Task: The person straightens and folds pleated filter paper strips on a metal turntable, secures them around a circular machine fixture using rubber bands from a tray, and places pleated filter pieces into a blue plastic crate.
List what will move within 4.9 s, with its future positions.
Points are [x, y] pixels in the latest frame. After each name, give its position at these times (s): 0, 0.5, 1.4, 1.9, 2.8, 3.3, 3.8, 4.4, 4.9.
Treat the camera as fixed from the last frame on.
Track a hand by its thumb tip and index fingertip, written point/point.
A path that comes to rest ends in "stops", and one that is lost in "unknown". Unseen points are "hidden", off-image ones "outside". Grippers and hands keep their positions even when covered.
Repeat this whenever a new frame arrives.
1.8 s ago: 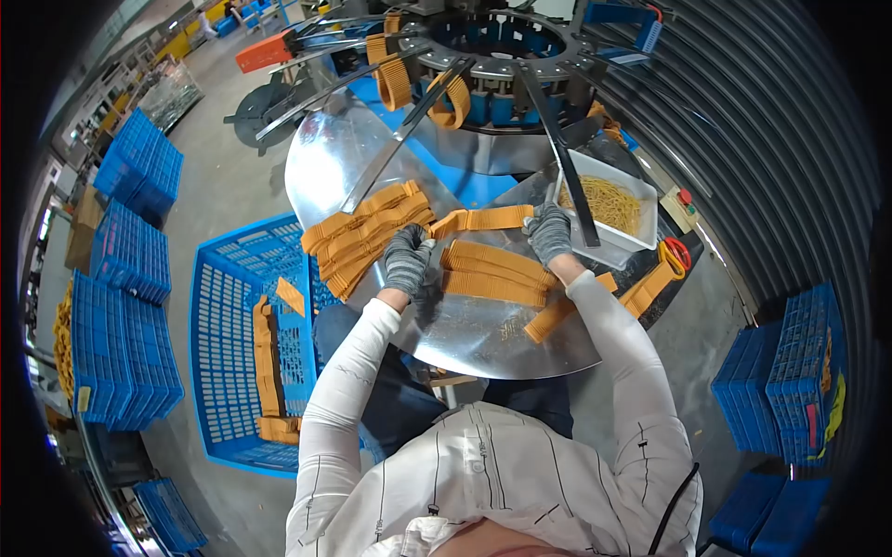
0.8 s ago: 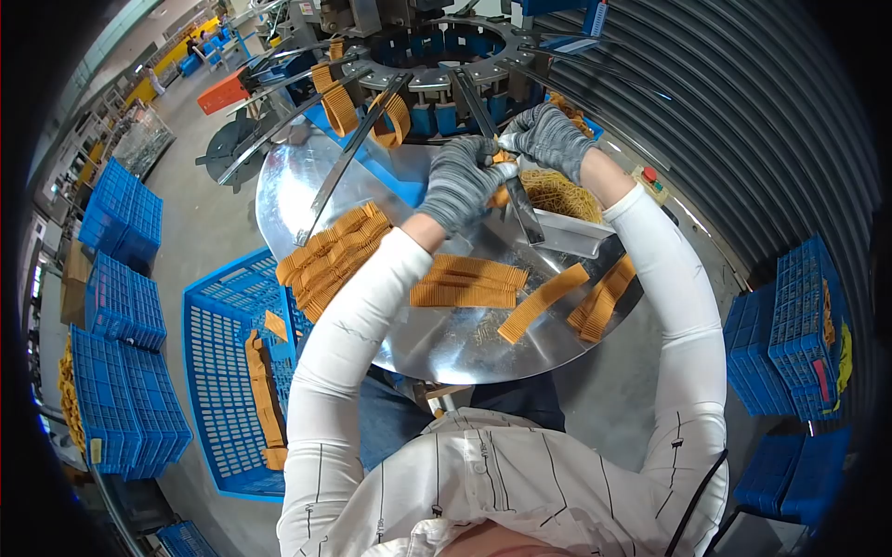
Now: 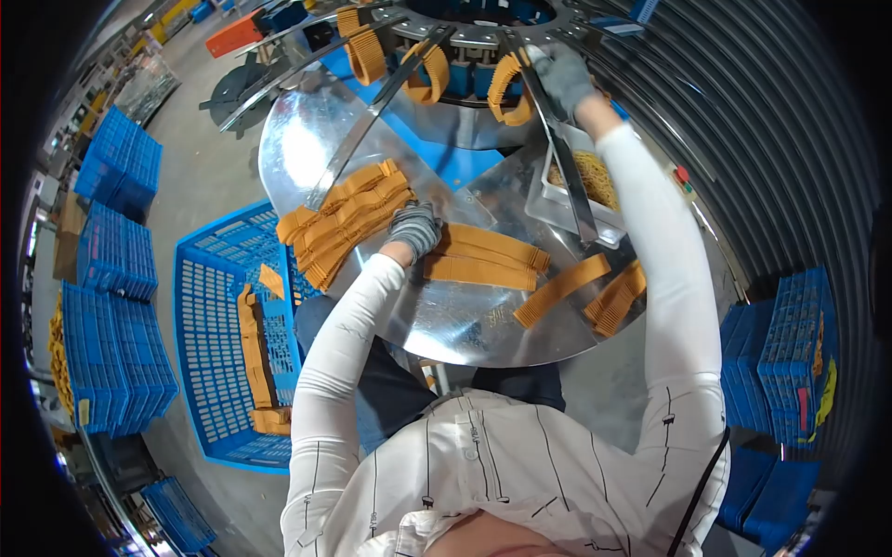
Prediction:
orange pleated paper strip: [507, 92] [424, 78] stops
orange pleated paper strip: [488, 242] [493, 245] [540, 205] [570, 185] [506, 84] [439, 78] stops
orange pleated paper strip: [484, 258] [484, 258] [484, 258] [484, 258] [480, 250] [480, 253] [475, 262] [510, 232] [548, 187]
left hand: [437, 221]/[424, 211] [450, 220]/[439, 208] [493, 191]/[486, 187] [565, 136]/[557, 137] [422, 219]/[412, 208] [424, 233]/[422, 220] [425, 234]/[425, 230] [437, 218]/[429, 210] [554, 135]/[552, 139]
right hand: [531, 53]/[540, 58] [541, 264]/[545, 243] [598, 203]/[602, 206] [571, 130]/[574, 136] [518, 40]/[530, 39] [521, 260]/[530, 255] [522, 262]/[522, 255] [571, 249]/[573, 248] [579, 138]/[581, 144]

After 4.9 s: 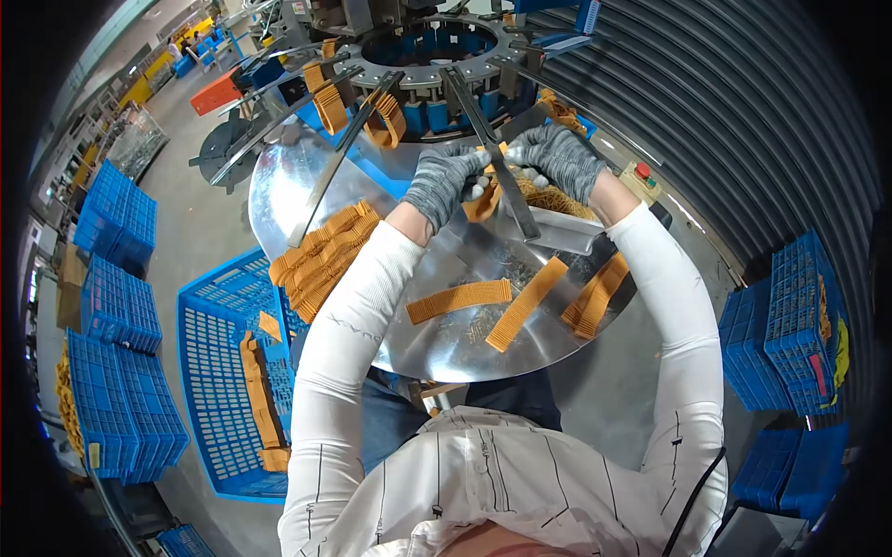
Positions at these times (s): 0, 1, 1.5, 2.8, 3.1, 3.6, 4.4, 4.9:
orange pleated paper strip: [484, 199] [454, 116] [383, 117] stops
orange pleated paper strip: [459, 297] [459, 297] [459, 298] [561, 235] [542, 183] [498, 182] [449, 115] [429, 116]
orange pleated paper strip: [527, 304] [527, 304] [527, 304] [527, 304] [527, 304] [527, 304] [527, 304] [487, 314]
left hand: [487, 153]/[488, 157] [402, 268]/[394, 256] [414, 315]/[410, 299] [486, 244]/[482, 245] [505, 168]/[508, 171] [494, 149]/[489, 143] [479, 298]/[470, 277] [382, 275]/[351, 227]
right hand: [508, 151]/[512, 156] [457, 82]/[472, 85] [503, 288]/[511, 281] [636, 213]/[636, 212] [567, 157]/[564, 159] [499, 142]/[503, 148] [460, 87]/[468, 85] [530, 268]/[533, 269]

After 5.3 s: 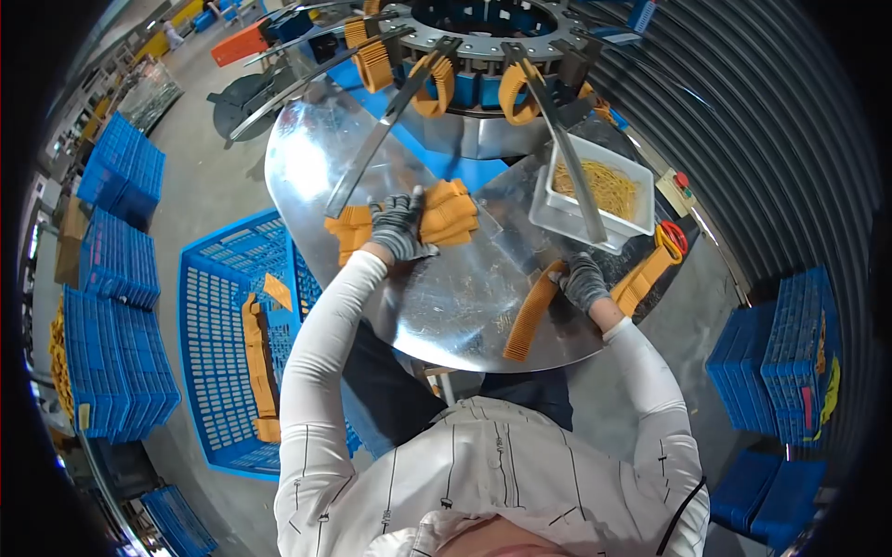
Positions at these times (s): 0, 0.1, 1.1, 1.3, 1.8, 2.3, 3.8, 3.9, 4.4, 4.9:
orange pleated paper strip: [534, 309] [531, 314] [520, 320] [512, 307] [500, 317] [492, 317] stops
stack of orange pleated strips: [404, 221] [424, 224] [469, 225] stops
left hand: [433, 250]/[415, 186] [453, 254]/[440, 187] [485, 347]/[469, 315] [472, 330]/[458, 302] [448, 325]/[444, 313] [436, 311]/[436, 298] [438, 309]/[430, 293] [438, 308]/[429, 294] [442, 303]/[433, 298] [443, 301]/[432, 283]
right hand: [553, 273]/[562, 253] [553, 277]/[562, 259] [558, 302]/[560, 300] [556, 303]/[559, 300] [557, 300]/[562, 302] [551, 307]/[554, 301] [545, 312]/[547, 307] [546, 309]/[548, 305] [544, 310]/[548, 304] [534, 319]/[545, 302]

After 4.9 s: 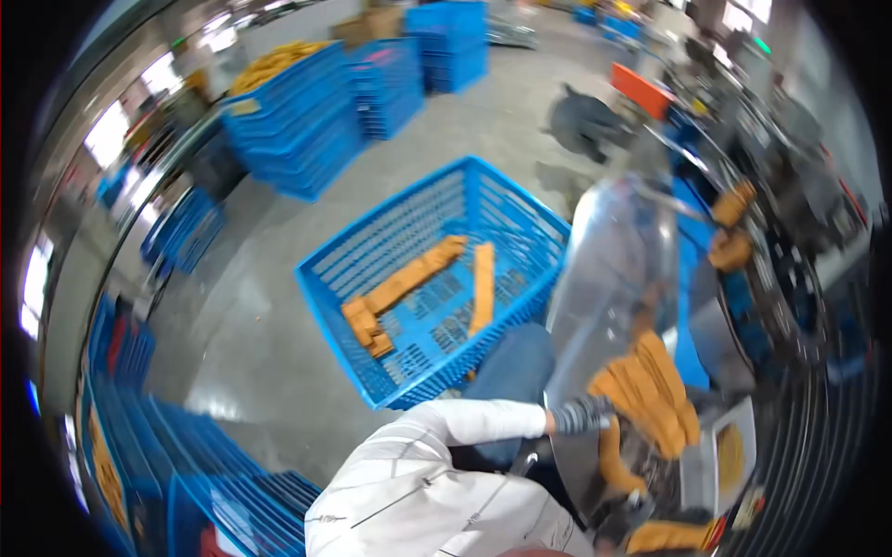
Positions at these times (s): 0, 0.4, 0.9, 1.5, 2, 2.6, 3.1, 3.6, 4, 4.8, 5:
orange pleated paper strip: [613, 464] [641, 473] [730, 438] [736, 432] [765, 361] [744, 303] stops
orange pleated paper strip: hidden hidden hidden hidden [661, 409] [653, 422] [666, 441] [755, 461] [767, 460] [784, 421] [789, 384]
orange pleated paper strip: hidden hidden hidden hidden hidden hidden hidden [664, 444] [664, 444] [664, 444] [655, 428]
left hand: [606, 422]/[614, 405] [641, 426]/[637, 425] [767, 416]/[765, 418] [769, 423]/[769, 412] [668, 335]/[671, 316] [627, 374]/[629, 366] [628, 376]/[632, 368] [730, 414]/[726, 413] [773, 420]/[768, 417] [721, 380]/[717, 373] [653, 377]/[643, 370]
right hand: [629, 491]/[643, 489] [671, 514]/[669, 514] [774, 424]/[770, 429] [776, 404]/[773, 415] [792, 343]/[794, 351] [673, 452]/[671, 456] [675, 483]/[672, 484] [760, 475]/[759, 471] [773, 422]/[770, 423] [786, 371]/[788, 380] [790, 346]/[792, 352]

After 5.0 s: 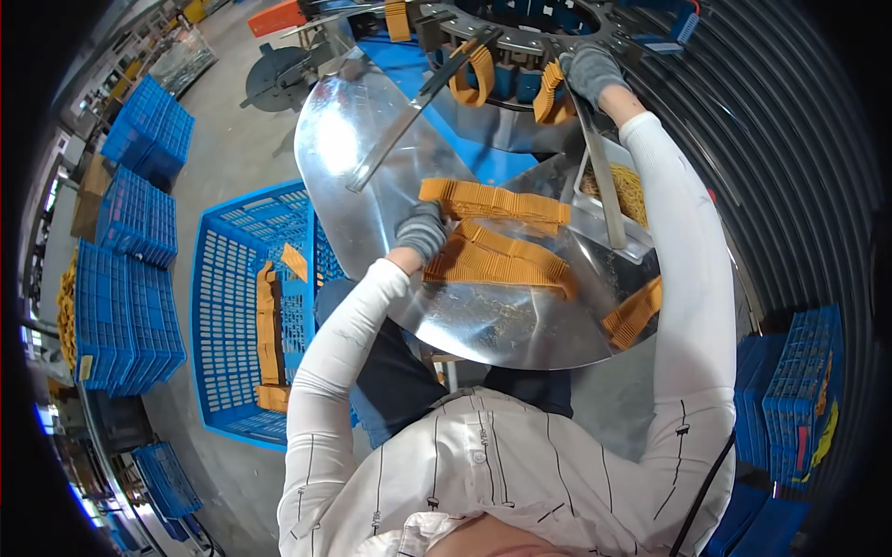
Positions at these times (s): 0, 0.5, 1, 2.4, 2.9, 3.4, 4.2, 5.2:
orange pleated paper strip: [551, 95] [414, 66] stops
orange pleated paper strip: [509, 248] [517, 257] [518, 249] [594, 181] [584, 189] [568, 144] [470, 79] [470, 79]
left hand: [449, 217]/[438, 221] [468, 235]/[465, 222] [455, 228]/[451, 215] [576, 152]/[573, 156] [608, 151]/[593, 143] [550, 132]/[534, 129] [435, 252]/[435, 237] [435, 239]/[433, 233]
right hand: [561, 57]/[573, 59] [566, 298]/[579, 278] [583, 287]/[581, 278] [624, 176]/[624, 176] [603, 133]/[602, 133] [577, 99]/[592, 103] [549, 281]/[558, 275] [563, 275]/[567, 263]

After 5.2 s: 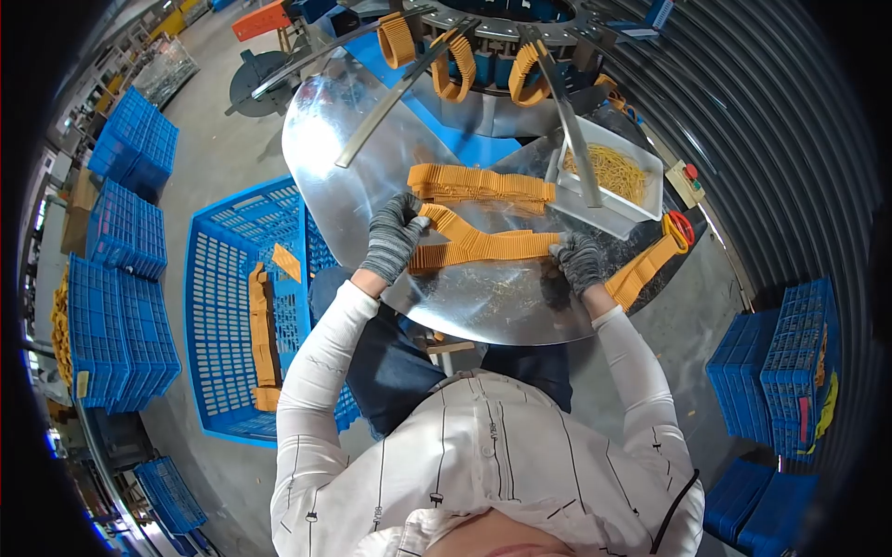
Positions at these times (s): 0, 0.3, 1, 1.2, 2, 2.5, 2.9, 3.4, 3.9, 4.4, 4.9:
orange pleated paper strip: [481, 241] [485, 244] [483, 249] [481, 249] [556, 243] [604, 229] [670, 254] [659, 290] [585, 264] [586, 195] [572, 166]
orange pleated paper strip: [446, 256] [446, 256] [446, 256] [446, 256] [446, 256] [502, 237] [519, 236] stops
left hand: [426, 217]/[424, 210] [423, 223]/[421, 219] [421, 239]/[417, 234] [419, 239]/[414, 234] [435, 187]/[433, 187] [505, 256]/[507, 203] [578, 279]/[589, 266] [544, 307]/[557, 292] [477, 226]/[472, 222] [527, 153]/[519, 149] [583, 104]/[576, 110]
right hand: [553, 249]/[556, 238] [555, 248]/[557, 245] [551, 247]/[557, 242] [552, 244]/[560, 240] [641, 234]/[639, 231] [658, 199]/[651, 195] [755, 240]/[741, 217] [767, 260]/[749, 241] [687, 268]/[684, 260] [649, 182]/[649, 173] [586, 110]/[587, 114]

